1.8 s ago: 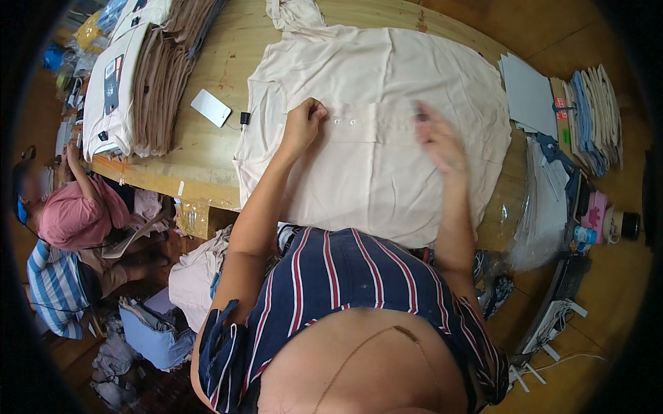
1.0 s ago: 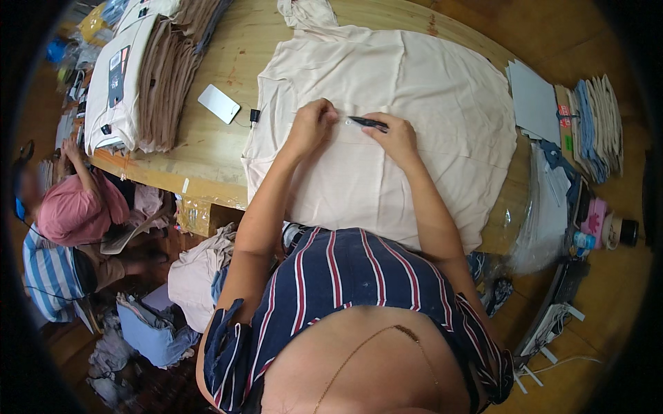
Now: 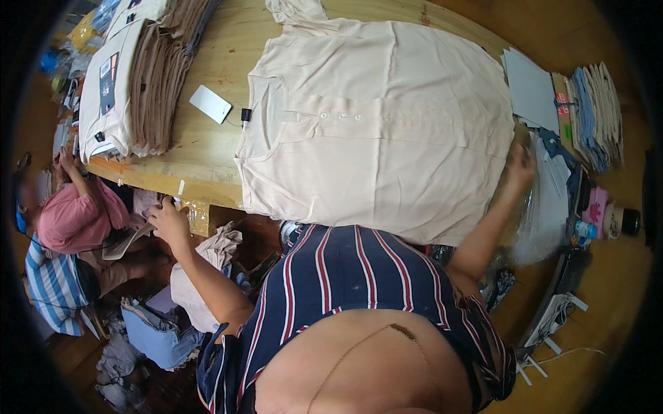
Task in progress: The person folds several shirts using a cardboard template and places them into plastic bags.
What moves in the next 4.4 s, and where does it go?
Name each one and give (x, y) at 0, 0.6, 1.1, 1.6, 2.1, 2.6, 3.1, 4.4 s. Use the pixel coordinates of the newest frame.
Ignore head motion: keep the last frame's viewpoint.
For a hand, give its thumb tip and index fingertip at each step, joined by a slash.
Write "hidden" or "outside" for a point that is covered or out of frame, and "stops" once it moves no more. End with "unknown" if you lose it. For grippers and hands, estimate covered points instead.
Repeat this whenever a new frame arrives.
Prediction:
cream button-up shirt: (379, 126) (378, 122) (378, 125) (380, 125) (375, 126) (377, 125) (381, 141) (365, 136)
black thread snips: (468, 157) (546, 210) stops
left hand: (177, 203)/(173, 196) (307, 120)/(305, 109) (289, 131)/(282, 120) (289, 130)/(283, 125) (313, 123)/(311, 119) (322, 122)/(322, 111) (288, 128)/(289, 121) (269, 82)/(253, 81)
right hand: (517, 146)/(521, 146) (431, 133)/(433, 127) (475, 136)/(474, 130) (425, 135)/(426, 130) (334, 116)/(330, 107) (333, 123)/(333, 114) (333, 132)/(333, 121) (474, 100)/(486, 99)

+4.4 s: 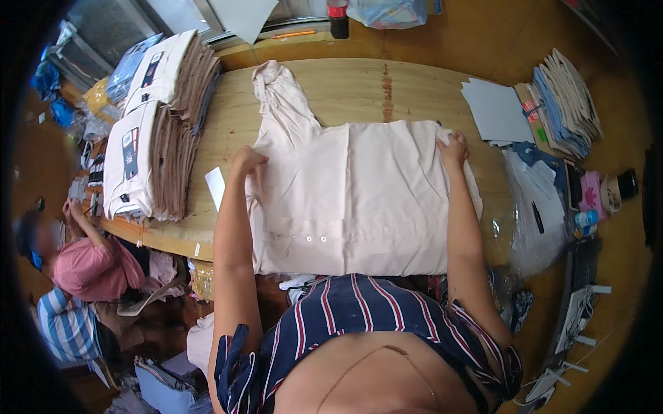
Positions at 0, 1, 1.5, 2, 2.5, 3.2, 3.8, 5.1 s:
cream button-up shirt: (354, 197) (347, 64) (341, 170) (340, 177) (349, 183) (351, 183) (351, 183) (335, 192)
left hand: (264, 159)/(250, 160) (141, 109)/(146, 88) (244, 237)/(240, 218) (247, 238)/(237, 218) (257, 177)/(249, 161) (326, 210)/(321, 182) (285, 252)/(276, 230) (226, 217)/(220, 212)
right hand: (441, 139)/(453, 136) (550, 131)/(542, 123) (480, 229)/(477, 223) (453, 215)/(459, 197) (448, 165)/(455, 150) (476, 139)/(484, 128) (491, 137)/(491, 131) (464, 167)/(470, 169)

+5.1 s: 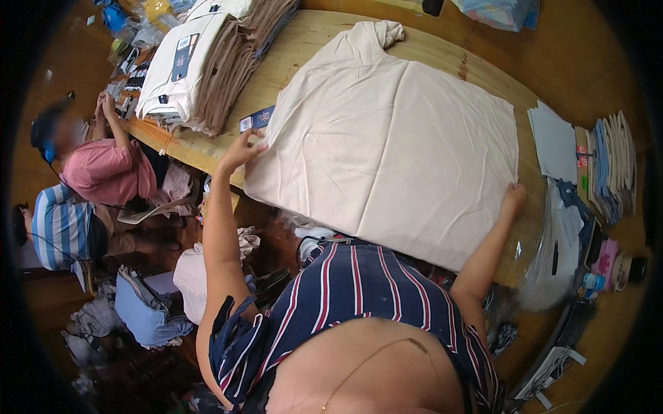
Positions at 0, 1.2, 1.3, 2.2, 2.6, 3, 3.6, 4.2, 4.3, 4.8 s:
cream button-up shirt: (385, 155) (394, 135) (404, 138) (381, 155) stops
white cardboard sheet: (554, 143) (554, 143) (554, 143) (554, 139) (553, 137) (554, 135) (449, 67) (347, 130) (346, 130) (349, 135)
left hand: (265, 144)/(260, 138) (324, 64)/(326, 62) (337, 58)/(337, 55) unknown
right hand: (510, 183)/(514, 187) (507, 142)/(513, 131) (522, 141)/(526, 131) (504, 144)/(507, 138) (540, 152)/(542, 151) (554, 152)/(555, 153) (499, 147)/(516, 134) (383, 161)/(396, 151) stops

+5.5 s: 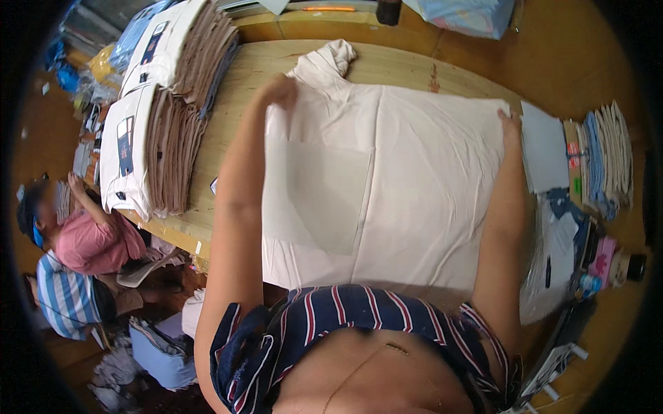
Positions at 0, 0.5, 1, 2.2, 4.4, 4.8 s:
cream button-up shirt: (383, 186) (379, 228) (355, 242) (352, 249) (393, 225) (403, 225)
left hand: (301, 92)/(296, 92) (261, 179)/(268, 146) (266, 234)/(266, 212) (267, 230)/(259, 203) (243, 133)/(249, 124) (367, 233)/(381, 206)
right hand: (501, 114)/(511, 113) (524, 212)/(528, 204) (492, 208)/(491, 202) (402, 254)/(391, 234) (510, 213)/(512, 212) (477, 216)/(499, 206)

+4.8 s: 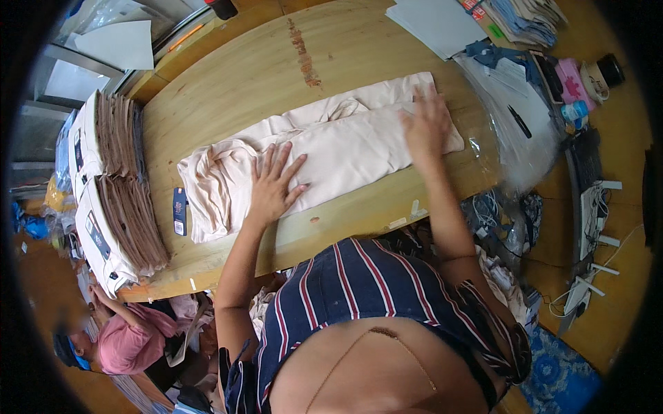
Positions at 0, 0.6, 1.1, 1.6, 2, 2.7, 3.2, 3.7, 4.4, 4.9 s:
cream button-up shirt: (316, 157) (288, 190) (295, 176) (276, 195) (311, 174) (301, 177) (273, 186) (270, 189) (263, 184) (296, 193)
left hand: (307, 187)/(303, 157) (246, 244)/(240, 240) (219, 238)/(215, 233) (218, 240)/(209, 229) (208, 235)/(199, 223) (374, 182)/(375, 155) (323, 148)/(295, 125) (359, 181)/(339, 153) (371, 176)/(360, 167) (257, 227)/(250, 229)
right hand: (403, 112)/(418, 90) (255, 224)/(236, 222) (261, 57)/(265, 51) (355, 109)/(350, 108) (409, 140)/(397, 141) (424, 157)/(438, 150) (335, 194)/(320, 183) (327, 136)/(315, 127) (382, 120)/(359, 115) (254, 152)/(257, 140)

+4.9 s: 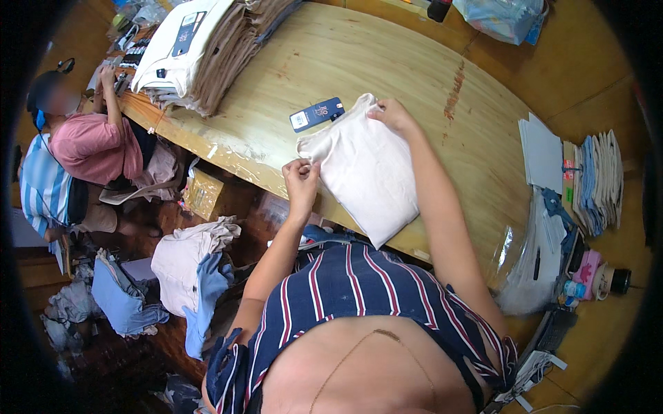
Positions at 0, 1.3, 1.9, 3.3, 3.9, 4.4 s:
cream button-up shirt: (368, 171) (383, 174) (390, 175) (405, 175) (399, 178) (397, 180)
left hand: (319, 164)/(309, 161) (348, 109)/(355, 108) (369, 111)/(362, 116) (343, 217)/(360, 207) (431, 142)/(444, 135) (428, 144)/(438, 134)
right hand: (367, 115)/(373, 110) (436, 141)/(429, 130) (442, 132)/(437, 139) (436, 223)/(435, 215) (415, 184)/(428, 179) (418, 194)/(427, 190)

